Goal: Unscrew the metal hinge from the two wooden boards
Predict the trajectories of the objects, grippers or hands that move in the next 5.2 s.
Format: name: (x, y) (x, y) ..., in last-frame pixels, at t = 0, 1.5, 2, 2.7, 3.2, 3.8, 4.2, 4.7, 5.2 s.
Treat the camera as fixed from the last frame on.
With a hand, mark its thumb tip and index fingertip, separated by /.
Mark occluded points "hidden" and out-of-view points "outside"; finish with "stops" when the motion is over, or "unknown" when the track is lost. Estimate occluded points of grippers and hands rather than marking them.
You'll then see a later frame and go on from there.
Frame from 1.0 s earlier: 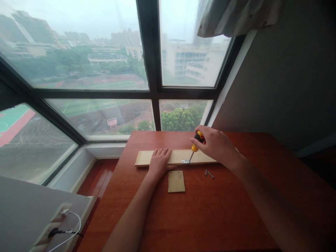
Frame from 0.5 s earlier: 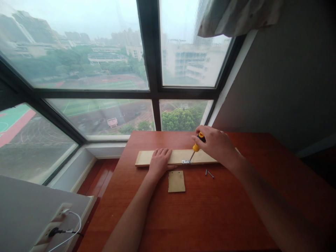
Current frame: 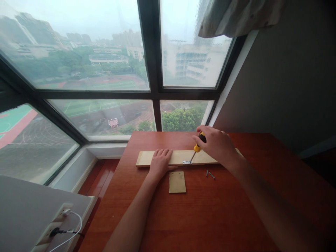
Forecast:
yellow and black screwdriver: (198, 146) (198, 147) (197, 146) (196, 145) (193, 146) stops
right hand: (196, 137)/(197, 133) (198, 141)/(192, 129) (197, 139)/(196, 133) (198, 138)/(195, 130) (197, 140)/(193, 133) (195, 141)/(191, 134) (190, 139)/(191, 134) (186, 141)/(191, 136) (187, 140)/(192, 136)

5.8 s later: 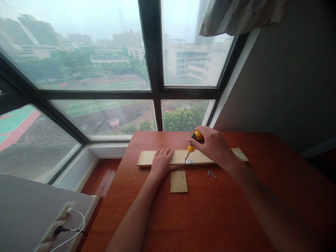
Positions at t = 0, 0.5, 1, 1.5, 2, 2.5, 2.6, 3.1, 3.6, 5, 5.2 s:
right hand: (189, 139)/(195, 136) (188, 141)/(194, 137) (188, 142)/(195, 140) (188, 144)/(199, 143) (186, 144)/(199, 143) (191, 142)/(189, 136) stops

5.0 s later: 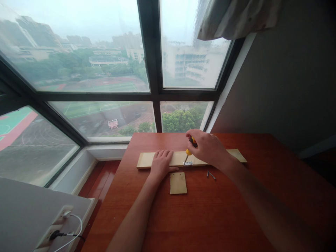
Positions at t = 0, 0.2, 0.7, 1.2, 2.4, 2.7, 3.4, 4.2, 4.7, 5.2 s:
right hand: (190, 142)/(188, 138) (190, 144)/(187, 138) (188, 142)/(189, 139) (190, 141)/(189, 138) (192, 145)/(187, 136) (190, 141)/(189, 138) (188, 143)/(188, 137) (190, 145)/(186, 135) (192, 149)/(182, 137) (191, 146)/(186, 136)

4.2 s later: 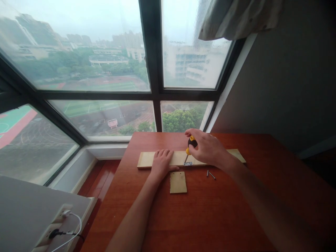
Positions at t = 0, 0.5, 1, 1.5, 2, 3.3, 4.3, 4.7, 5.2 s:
left hand: (179, 166)/(174, 152) (179, 166)/(174, 152) (178, 166)/(175, 152) (178, 166)/(175, 152) (178, 165)/(175, 152) (182, 164)/(185, 165) stops

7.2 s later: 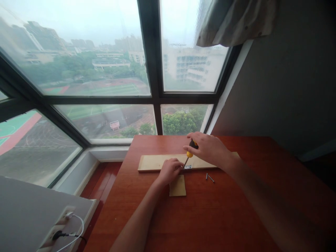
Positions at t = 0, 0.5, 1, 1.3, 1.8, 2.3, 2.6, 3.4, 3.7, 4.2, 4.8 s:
right hand: (187, 148)/(187, 140) (188, 149)/(187, 140) (187, 144)/(190, 143) (192, 152)/(182, 143) (195, 155)/(184, 148) (194, 151)/(185, 144) (188, 146)/(189, 138) (194, 152)/(186, 140) (189, 146)/(190, 144) (190, 145)/(190, 141) (192, 149)/(188, 145)

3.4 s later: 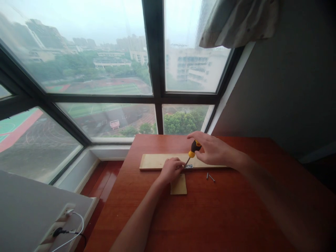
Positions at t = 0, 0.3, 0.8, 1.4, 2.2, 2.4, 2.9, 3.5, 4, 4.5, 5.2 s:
yellow and black screwdriver: (193, 152) (195, 153) (193, 152) (192, 152) (191, 154) (192, 154) (191, 154) (190, 152) (200, 148) (227, 162) (226, 162)
silver screw: (185, 166) (185, 166) (185, 166) (185, 166) (185, 166) (185, 166) (185, 166) (185, 165) (184, 166) (193, 172) (206, 181)
left hand: (183, 167)/(186, 167) (183, 167)/(186, 167) (182, 168)/(187, 167) (182, 168)/(187, 166) (185, 166)/(187, 166) (184, 166)/(187, 166) (185, 166)/(186, 166) (186, 166)/(187, 166) (185, 165)/(186, 165) (206, 181)/(206, 182) (192, 172)/(192, 174)
right hand: (195, 151)/(188, 139) (191, 146)/(191, 143) (191, 144)/(191, 141) (194, 148)/(189, 144) (196, 152)/(189, 151) (199, 153)/(189, 154) (188, 148)/(183, 139) (190, 148)/(187, 143) (207, 143)/(203, 139) (240, 161)/(239, 161) (235, 160)/(233, 159)

